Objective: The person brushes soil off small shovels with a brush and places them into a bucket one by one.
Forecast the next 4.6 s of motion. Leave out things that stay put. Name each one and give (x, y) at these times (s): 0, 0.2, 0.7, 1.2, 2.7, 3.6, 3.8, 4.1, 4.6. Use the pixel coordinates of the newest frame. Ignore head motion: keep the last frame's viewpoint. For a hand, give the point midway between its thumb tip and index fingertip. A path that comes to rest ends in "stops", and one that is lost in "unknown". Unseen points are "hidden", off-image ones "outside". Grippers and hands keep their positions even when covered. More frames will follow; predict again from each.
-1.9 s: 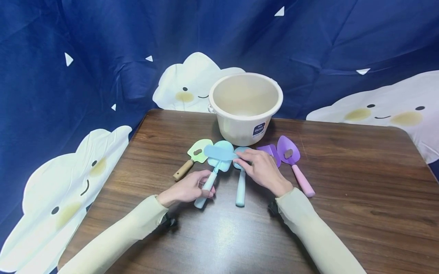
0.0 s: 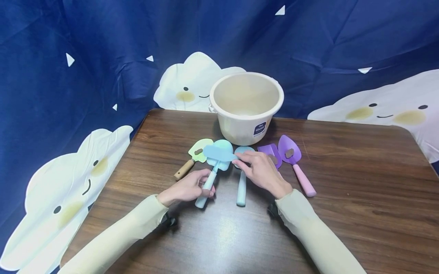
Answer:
flat blue brush: (226, 156) (227, 154) (235, 146) (226, 161) (222, 161) (238, 147) (236, 149) (228, 161) (233, 160)
right hand: (239, 160) (240, 158) (246, 151) (240, 165) (237, 165) (251, 153) (249, 155) (242, 167) (248, 165)

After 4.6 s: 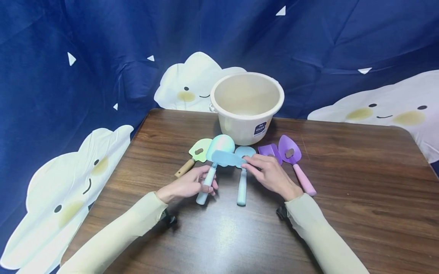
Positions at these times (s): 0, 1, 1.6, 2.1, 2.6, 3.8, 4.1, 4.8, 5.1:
flat blue brush: (234, 160) (224, 160) (230, 154) (243, 146) (232, 161) (263, 147) stops
light turquoise shovel: (214, 166) (218, 169) (219, 170) (217, 171) (215, 167) (219, 165) (220, 155) (227, 130) (230, 124)
left hand: (219, 185) (222, 188) (222, 189) (219, 189) (221, 184) (221, 187) (224, 177) (231, 146) (233, 134)
right hand: (248, 165) (238, 164) (243, 160) (254, 152) (247, 166) (277, 154) (279, 156) stops

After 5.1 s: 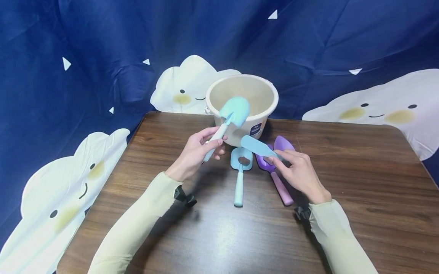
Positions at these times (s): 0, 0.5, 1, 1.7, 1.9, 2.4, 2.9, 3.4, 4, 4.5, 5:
light turquoise shovel: (226, 126) (228, 122) (229, 120) (227, 120) (226, 119) (243, 107) stops
left hand: (229, 135) (227, 133) (228, 127) (221, 122) (215, 124) (206, 140) (195, 153) (192, 164) (192, 168) (197, 171) (202, 173)

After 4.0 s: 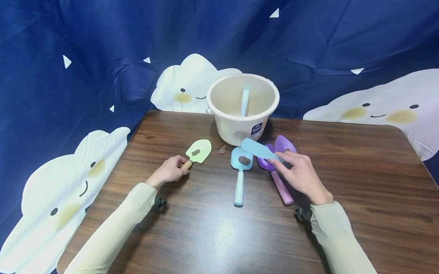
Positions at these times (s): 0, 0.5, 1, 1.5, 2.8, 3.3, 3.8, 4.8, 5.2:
flat blue brush: (262, 151) (263, 151) (261, 152) (249, 157) (226, 171) (225, 169) (225, 166) stops
green shovel with wooden handle: (192, 158) (195, 159) (196, 160) (205, 166) (210, 173) (211, 174) (208, 175) stops
small brown soil lump: (196, 152) (196, 153) (197, 154) (205, 157) (216, 160) (215, 159) (213, 158) (210, 155) (212, 154)
left hand: (192, 167) (197, 170) (203, 172) (211, 179) (218, 188) (217, 190) (217, 191) stops
right hand: (277, 158) (278, 159) (276, 159) (263, 162) (238, 174) (239, 172) (237, 169) stops

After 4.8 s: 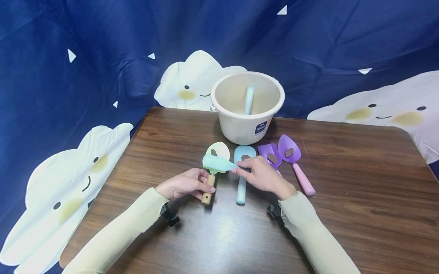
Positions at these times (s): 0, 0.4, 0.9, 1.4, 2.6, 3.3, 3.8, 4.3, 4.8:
flat blue brush: (225, 165) (225, 165) (228, 158) (229, 152) (223, 164) (234, 148) (222, 164) (224, 162) (233, 148)
small brown soil lump: (214, 153) (216, 152) (224, 148) hidden hidden hidden hidden hidden hidden
right hand: (238, 169) (238, 169) (239, 162) (240, 156) (236, 166) (245, 154) (235, 168) (237, 164) (245, 155)

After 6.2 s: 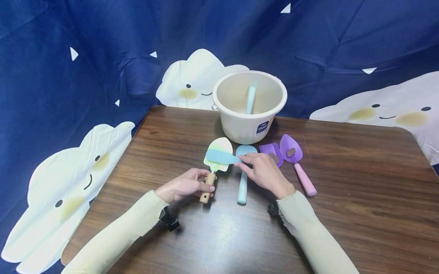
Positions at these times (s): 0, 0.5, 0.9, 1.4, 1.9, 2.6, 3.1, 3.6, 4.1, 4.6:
flat blue brush: (228, 159) (235, 147) (233, 150) (225, 163) (228, 159) (236, 147) (226, 164) (227, 163) (233, 152) (238, 147)
right hand: (241, 162) (248, 151) (245, 155) (238, 166) (241, 162) (248, 152) (239, 168) (240, 167) (246, 157) (250, 152)

